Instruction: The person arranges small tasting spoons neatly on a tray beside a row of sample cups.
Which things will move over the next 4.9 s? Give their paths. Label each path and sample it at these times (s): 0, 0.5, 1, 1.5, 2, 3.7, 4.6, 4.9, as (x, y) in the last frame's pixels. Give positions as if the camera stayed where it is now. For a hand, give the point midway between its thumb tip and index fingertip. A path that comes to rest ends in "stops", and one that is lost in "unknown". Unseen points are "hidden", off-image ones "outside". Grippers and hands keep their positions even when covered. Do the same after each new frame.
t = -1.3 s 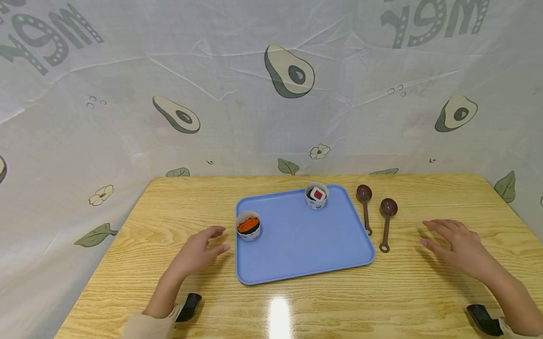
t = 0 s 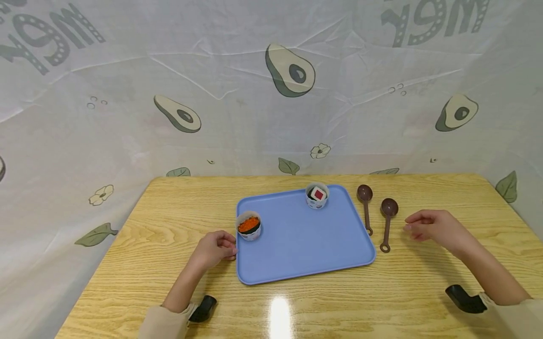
brown plastic spoon: (388, 222) (388, 222) (388, 222) (388, 221) (388, 222) (369, 207) (340, 212) (334, 213)
right hand: (398, 222) (387, 222) (382, 221) (380, 222) (381, 222) (363, 209) (335, 212) (329, 213)

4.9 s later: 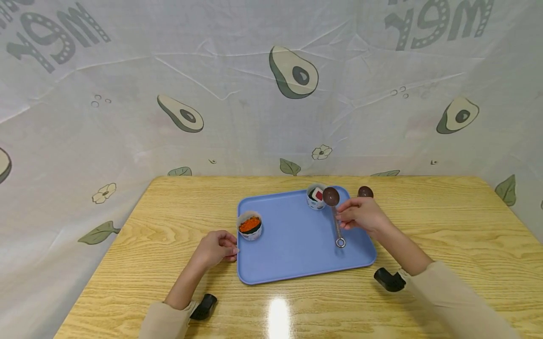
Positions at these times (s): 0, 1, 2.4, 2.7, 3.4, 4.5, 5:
brown plastic spoon: (335, 214) (314, 217) (287, 230) stops
right hand: (330, 214) (309, 217) (282, 230) (280, 233) (280, 235) (284, 231) (292, 224)

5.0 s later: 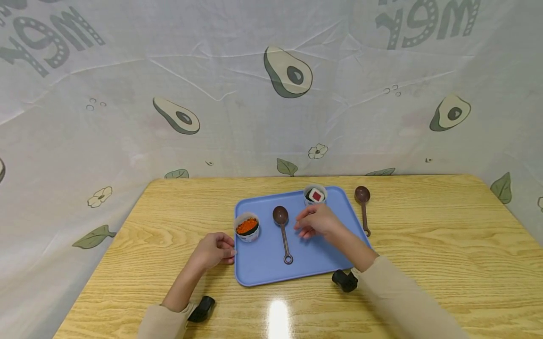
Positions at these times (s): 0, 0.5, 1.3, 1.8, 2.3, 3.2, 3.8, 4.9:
right hand: (290, 222) (306, 213) (336, 201) (347, 197) (359, 197) (361, 204) (358, 206) (359, 209)

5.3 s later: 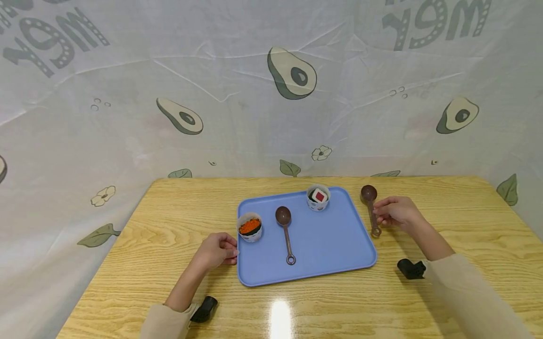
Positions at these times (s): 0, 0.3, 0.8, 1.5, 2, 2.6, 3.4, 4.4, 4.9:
brown plastic spoon: (372, 208) (374, 206) (374, 204) (367, 205) (363, 207) (356, 212) (349, 216) (344, 220) (341, 221)
right hand: (366, 209) (368, 207) (368, 205) (362, 205) (358, 208) (352, 212) (345, 215) (340, 220) (339, 222)

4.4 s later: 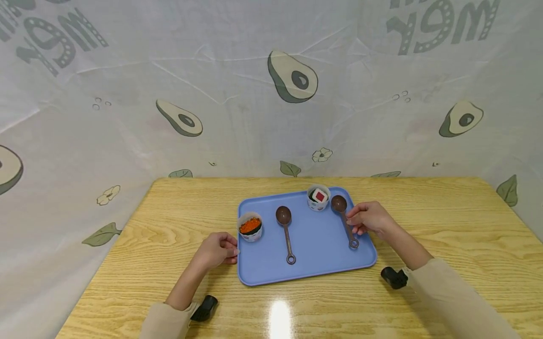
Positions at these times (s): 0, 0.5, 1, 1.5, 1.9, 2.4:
right hand: (340, 219) (339, 221) (341, 221) (349, 218) (359, 217) (377, 216)

